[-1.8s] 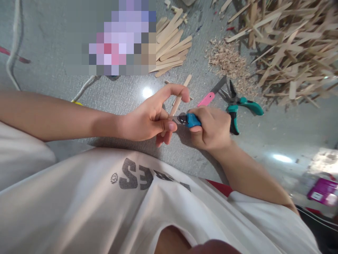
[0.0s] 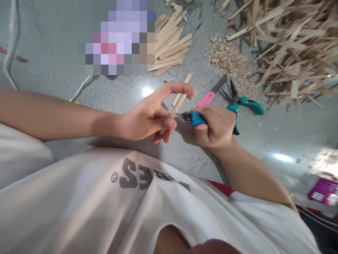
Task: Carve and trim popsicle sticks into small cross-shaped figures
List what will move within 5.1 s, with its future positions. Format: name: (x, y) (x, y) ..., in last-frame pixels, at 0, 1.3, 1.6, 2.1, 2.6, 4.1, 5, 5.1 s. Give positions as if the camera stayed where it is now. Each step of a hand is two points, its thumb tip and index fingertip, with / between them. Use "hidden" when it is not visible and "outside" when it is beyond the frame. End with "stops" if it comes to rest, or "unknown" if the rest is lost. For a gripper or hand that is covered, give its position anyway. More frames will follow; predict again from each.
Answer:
blue utility knife: (196, 119) (199, 120) (196, 117) (197, 118) (242, 105) (232, 185) (210, 191) (206, 194)
wooden popsicle stick: (177, 107) (174, 101) (175, 100) (177, 105) (182, 128) (154, 126) (163, 143) (163, 143)
left hand: (185, 124)/(190, 97) (187, 116)/(186, 89) (190, 119)/(189, 86) (189, 126)/(192, 90) (170, 120)/(169, 127) (153, 154)/(153, 123) (152, 158)/(163, 140) (152, 157)/(164, 142)
right hand: (193, 127)/(187, 117) (209, 118)/(202, 134) (198, 121)/(192, 123) (196, 123)/(192, 122) (255, 114)/(203, 110) (227, 187)/(220, 153) (201, 191)/(175, 152) (215, 212)/(182, 171)

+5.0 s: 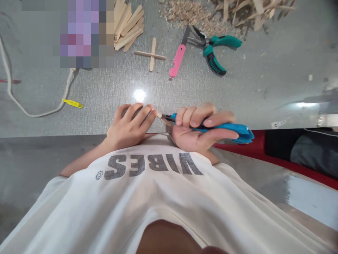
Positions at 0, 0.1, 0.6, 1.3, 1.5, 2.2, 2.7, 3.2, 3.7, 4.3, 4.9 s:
blue utility knife: (212, 128) (208, 129) (207, 130) (208, 131) (207, 131) (206, 137) (198, 144) (200, 144) (198, 144) (198, 147) (204, 149)
left hand: (155, 133)/(158, 112) (155, 133)/(159, 113) (153, 130)/(159, 114) (157, 135)/(157, 112) (156, 134)/(157, 112) (152, 131)/(158, 115) (154, 134)/(156, 118) (153, 132)/(156, 120) stops
right hand: (201, 128)/(170, 114) (222, 140)/(180, 123) (235, 137)/(202, 133) (235, 136)/(198, 131) (237, 139)/(195, 131) (219, 146)/(185, 139) (213, 160)/(178, 138) (209, 153)/(185, 134) (212, 144)/(181, 136) (207, 163)/(180, 141) (219, 170)/(186, 146)

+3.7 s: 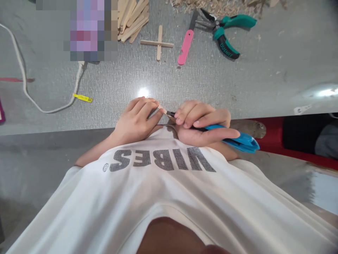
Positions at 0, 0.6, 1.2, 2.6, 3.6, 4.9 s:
blue utility knife: (215, 130) (215, 133) (222, 136) (219, 131) hidden (207, 141)
left hand: (164, 126)/(164, 112) (164, 125)/(162, 112) (164, 127)/(162, 112) (162, 127)/(165, 112) (157, 117)/(165, 110) (153, 116)/(167, 110)
right hand: (233, 127)/(194, 124) (228, 147)/(193, 130) (241, 156)/(201, 134) (181, 116)/(181, 116) unknown

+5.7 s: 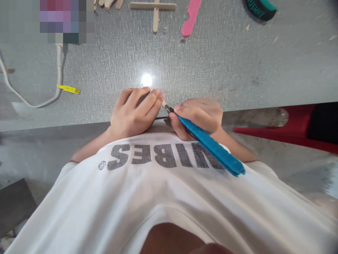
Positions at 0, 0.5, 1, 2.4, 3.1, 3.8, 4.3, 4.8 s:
blue utility knife: (206, 142) (226, 141) (208, 139) hidden (213, 135) (217, 133) (215, 140) (229, 142)
left hand: (152, 105)/(164, 98) (152, 104)/(163, 98) (152, 106)/(165, 97) (153, 105)/(165, 98) (153, 106)/(166, 97) (154, 108)/(166, 98) (155, 111)/(167, 99) (159, 110)/(169, 102)
right hand: (172, 114)/(175, 119) (168, 119)/(170, 111) (174, 118)/(176, 117) unknown

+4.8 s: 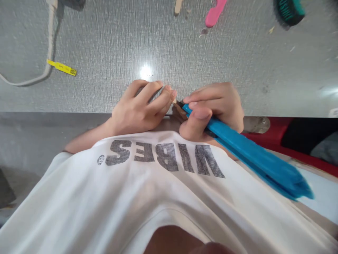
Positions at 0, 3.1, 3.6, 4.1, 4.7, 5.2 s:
blue utility knife: (242, 148) hidden (236, 157) (239, 150) (228, 152) (226, 153)
left hand: (164, 107)/(175, 99) (156, 105)/(177, 100) (156, 105)/(176, 98) (157, 106)/(178, 98) (162, 106)/(176, 99) (160, 103)/(173, 96)

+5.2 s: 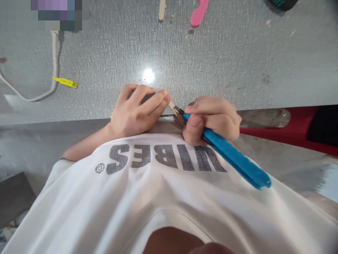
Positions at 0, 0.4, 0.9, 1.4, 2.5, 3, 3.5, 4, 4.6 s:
blue utility knife: (222, 149) (221, 150) (226, 153) hidden (210, 151) (223, 146) (221, 145) stops

